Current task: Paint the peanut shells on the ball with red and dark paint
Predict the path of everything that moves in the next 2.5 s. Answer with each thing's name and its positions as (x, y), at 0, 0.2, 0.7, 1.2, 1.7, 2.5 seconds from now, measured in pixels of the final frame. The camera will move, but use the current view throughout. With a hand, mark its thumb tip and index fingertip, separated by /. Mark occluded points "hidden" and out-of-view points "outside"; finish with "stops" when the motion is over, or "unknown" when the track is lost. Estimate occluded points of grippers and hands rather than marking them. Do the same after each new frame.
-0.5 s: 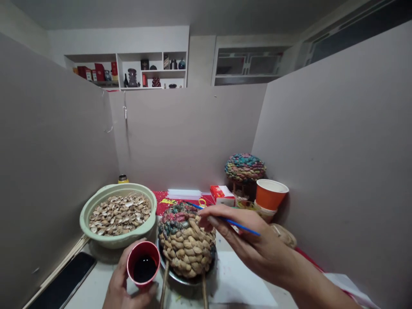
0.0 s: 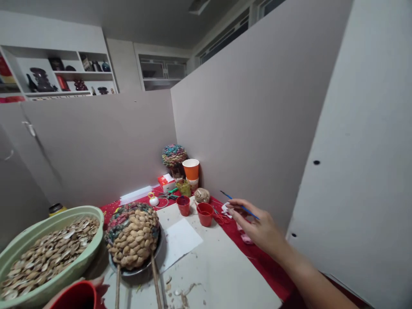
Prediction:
blue paintbrush: (239, 205) (238, 205) (207, 197) (210, 196) (217, 191) hidden
red cup of dark paint: (138, 275) (156, 269) (198, 255) (196, 235) (200, 225) (203, 226)
right hand: (229, 208)/(226, 204) (227, 213)/(225, 201) (200, 211)/(198, 199) (202, 208)/(200, 198) (209, 207)/(205, 188) (180, 200)/(177, 193)

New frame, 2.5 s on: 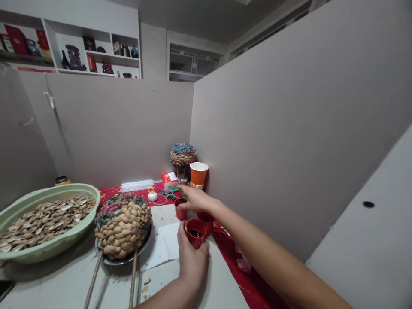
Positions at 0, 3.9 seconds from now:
red cup of blue paint: (181, 209) (107, 268)
left hand: (205, 242)/(187, 221) (110, 280)/(97, 242)
right hand: (178, 200)/(177, 192) (125, 236)/(120, 242)

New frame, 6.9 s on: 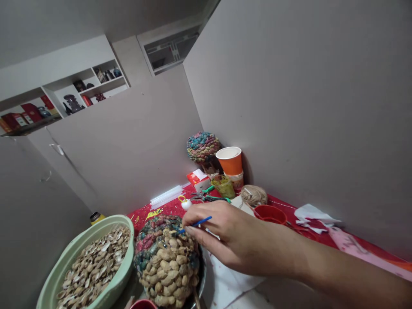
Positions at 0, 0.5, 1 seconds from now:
blue paintbrush: (194, 224) (200, 221) (180, 308)
right hand: (190, 229)/(185, 236) (191, 225)/(185, 232) outside

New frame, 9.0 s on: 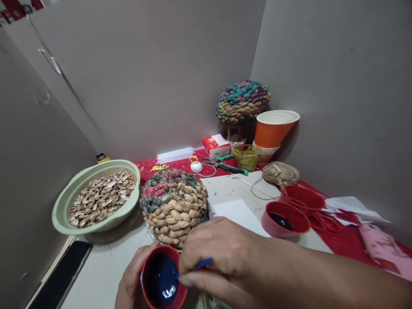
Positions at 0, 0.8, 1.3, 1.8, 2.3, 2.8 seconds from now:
blue paintbrush: (196, 265) (199, 274) (192, 259) (198, 253) (202, 248) (220, 216)
red cup of blue paint: (164, 278) (164, 280) (165, 276) (166, 272) (166, 269) (151, 255)
right hand: (177, 278)/(177, 287) (182, 282)/(182, 289) (177, 280)/(176, 287) (182, 262)/(181, 267) (187, 252)/(188, 263) (206, 213)/(208, 222)

